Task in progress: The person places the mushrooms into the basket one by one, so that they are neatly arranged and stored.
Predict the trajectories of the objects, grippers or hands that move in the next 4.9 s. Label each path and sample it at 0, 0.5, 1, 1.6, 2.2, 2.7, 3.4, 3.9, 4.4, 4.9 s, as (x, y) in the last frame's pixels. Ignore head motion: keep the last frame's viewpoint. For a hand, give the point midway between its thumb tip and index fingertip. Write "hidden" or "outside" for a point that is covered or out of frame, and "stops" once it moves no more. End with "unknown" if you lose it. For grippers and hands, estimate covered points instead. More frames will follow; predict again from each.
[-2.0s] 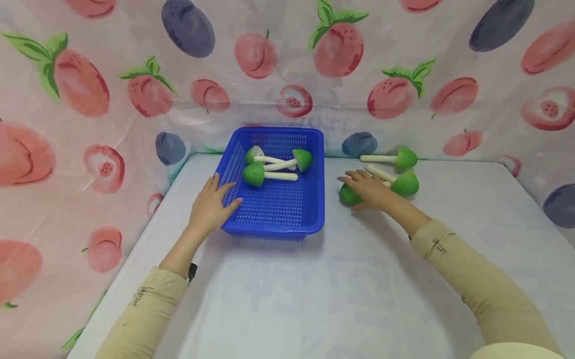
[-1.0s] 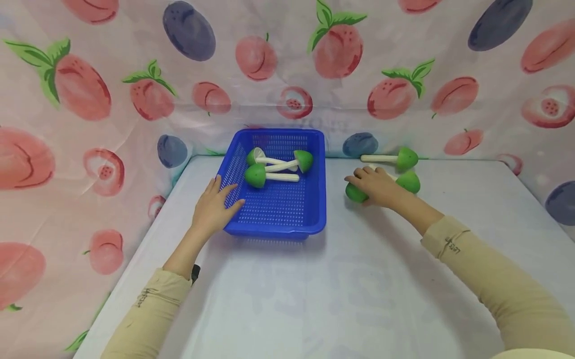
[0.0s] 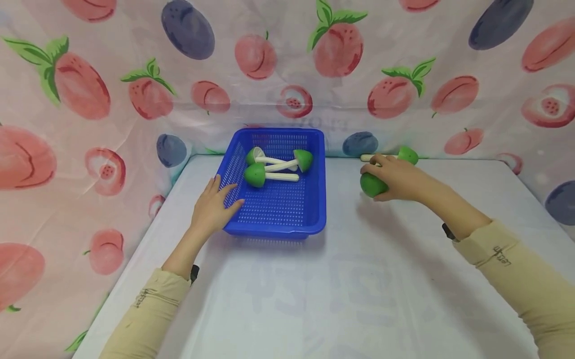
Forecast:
green-capped toy mushroom: (372, 183) (380, 182) (381, 178) (376, 171) (352, 158) (317, 161) (296, 173) (293, 177) stops
right hand: (369, 187) (375, 185) (381, 181) (375, 177) (352, 163) (319, 166) (298, 174) (295, 178) stops

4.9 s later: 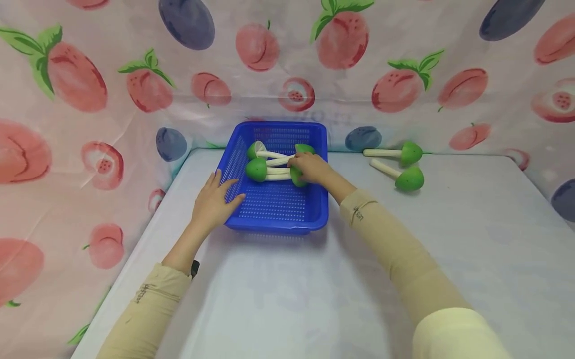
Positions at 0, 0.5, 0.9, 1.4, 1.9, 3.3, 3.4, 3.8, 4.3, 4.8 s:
green-capped toy mushroom: (404, 178) (404, 178) (404, 178) (404, 178) (404, 178) (406, 181) (407, 182) (399, 184) (385, 179) (371, 169)
right hand: (295, 174) (294, 170) (294, 165) (297, 165) (342, 158) (410, 177) (411, 179) (404, 183) (381, 177) (371, 162)

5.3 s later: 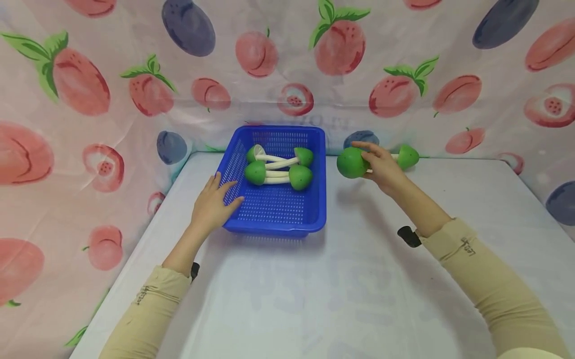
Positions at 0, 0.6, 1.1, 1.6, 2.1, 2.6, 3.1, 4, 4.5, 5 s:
green-capped toy mushroom: (353, 163) (342, 159) (324, 163) (293, 160) (264, 156) (253, 157) (252, 176) (245, 188) (245, 194) (247, 192)
right hand: (357, 147) (341, 153) (322, 163) (291, 157) (260, 150) (249, 150) (249, 169) (242, 182) (247, 188) (246, 180)

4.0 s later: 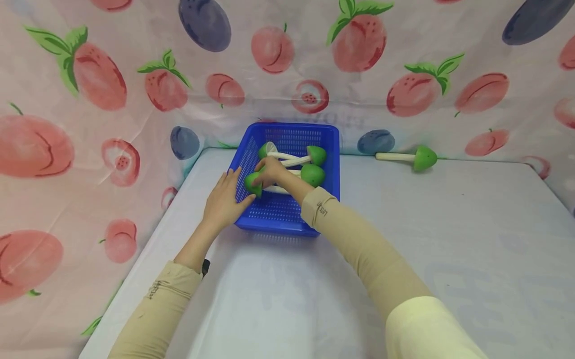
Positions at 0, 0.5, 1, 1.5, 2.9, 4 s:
right hand: (254, 180) (260, 186) (259, 178) (270, 158) (360, 168) (412, 162)

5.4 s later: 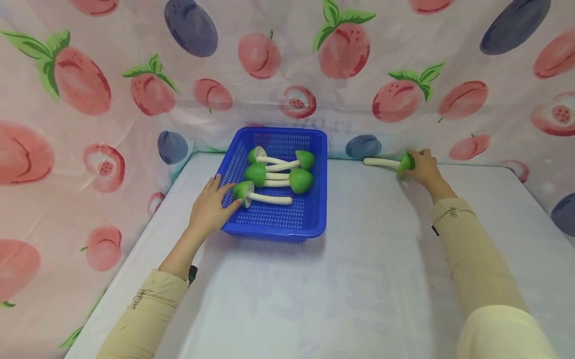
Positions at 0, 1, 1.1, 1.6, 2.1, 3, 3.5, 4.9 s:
green-capped toy mushroom: (402, 165) (396, 176) (395, 177) (394, 179) (391, 175) (358, 172) (323, 170) (289, 204)
right hand: (407, 161) (402, 169) (400, 170) (397, 175) (392, 172) (357, 171) (320, 170) (289, 203)

